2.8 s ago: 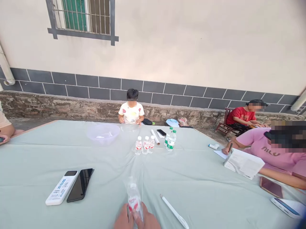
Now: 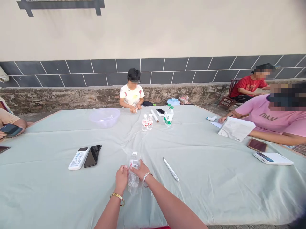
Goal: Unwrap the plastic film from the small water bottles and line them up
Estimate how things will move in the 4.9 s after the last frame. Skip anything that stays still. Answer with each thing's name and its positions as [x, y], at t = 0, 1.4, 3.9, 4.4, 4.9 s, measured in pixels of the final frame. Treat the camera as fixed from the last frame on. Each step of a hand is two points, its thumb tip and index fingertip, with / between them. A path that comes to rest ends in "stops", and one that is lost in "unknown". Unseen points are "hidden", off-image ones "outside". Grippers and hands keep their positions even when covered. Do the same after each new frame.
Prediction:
small water bottle with red label: [134, 170] [154, 147] [149, 144] [140, 123] [139, 122]
clear plastic film: [132, 177] [122, 180] [124, 177] hidden hidden
left hand: [125, 165]/[128, 171] [111, 193]/[111, 185] [126, 181]/[124, 183] unknown
right hand: [131, 167]/[137, 161] [149, 150]/[155, 144] [147, 151]/[151, 148] [138, 129]/[143, 127] [138, 145]/[138, 141]

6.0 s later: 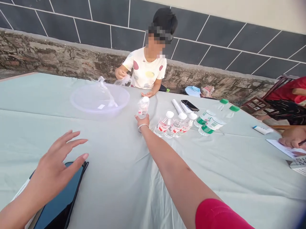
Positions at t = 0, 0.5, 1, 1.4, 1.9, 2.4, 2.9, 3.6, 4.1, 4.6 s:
left hand: [86, 152]/[87, 141] outside/[121, 213] unknown
right hand: [137, 116]/[145, 114] [157, 190]/[143, 203] outside outside unknown

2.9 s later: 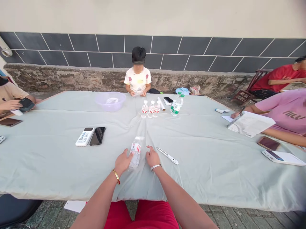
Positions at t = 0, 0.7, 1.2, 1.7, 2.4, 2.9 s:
small water bottle with red label: [135, 153] [130, 156] [130, 156] [130, 155] [144, 155] [155, 139]
clear plastic film: [136, 153] [141, 162] [135, 163] [132, 163] [124, 155] [124, 154]
left hand: [132, 152]/[129, 149] [125, 152]/[123, 153] [124, 153]/[125, 161] [126, 149]/[126, 153] [111, 153]/[109, 158] [112, 160]/[112, 163]
right hand: [148, 153]/[147, 147] [157, 160]/[152, 158] [142, 161]/[135, 158] [128, 157]/[134, 149] [144, 151]/[141, 152] [152, 140]/[157, 136]

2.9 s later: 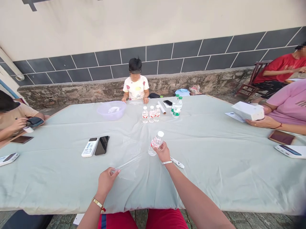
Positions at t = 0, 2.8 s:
clear plastic film: [127, 162] [137, 195]
right hand: [153, 145]/[158, 141] [139, 187]/[137, 183]

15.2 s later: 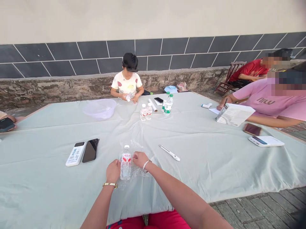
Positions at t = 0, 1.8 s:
small water bottle with red label: [126, 163] [153, 139]

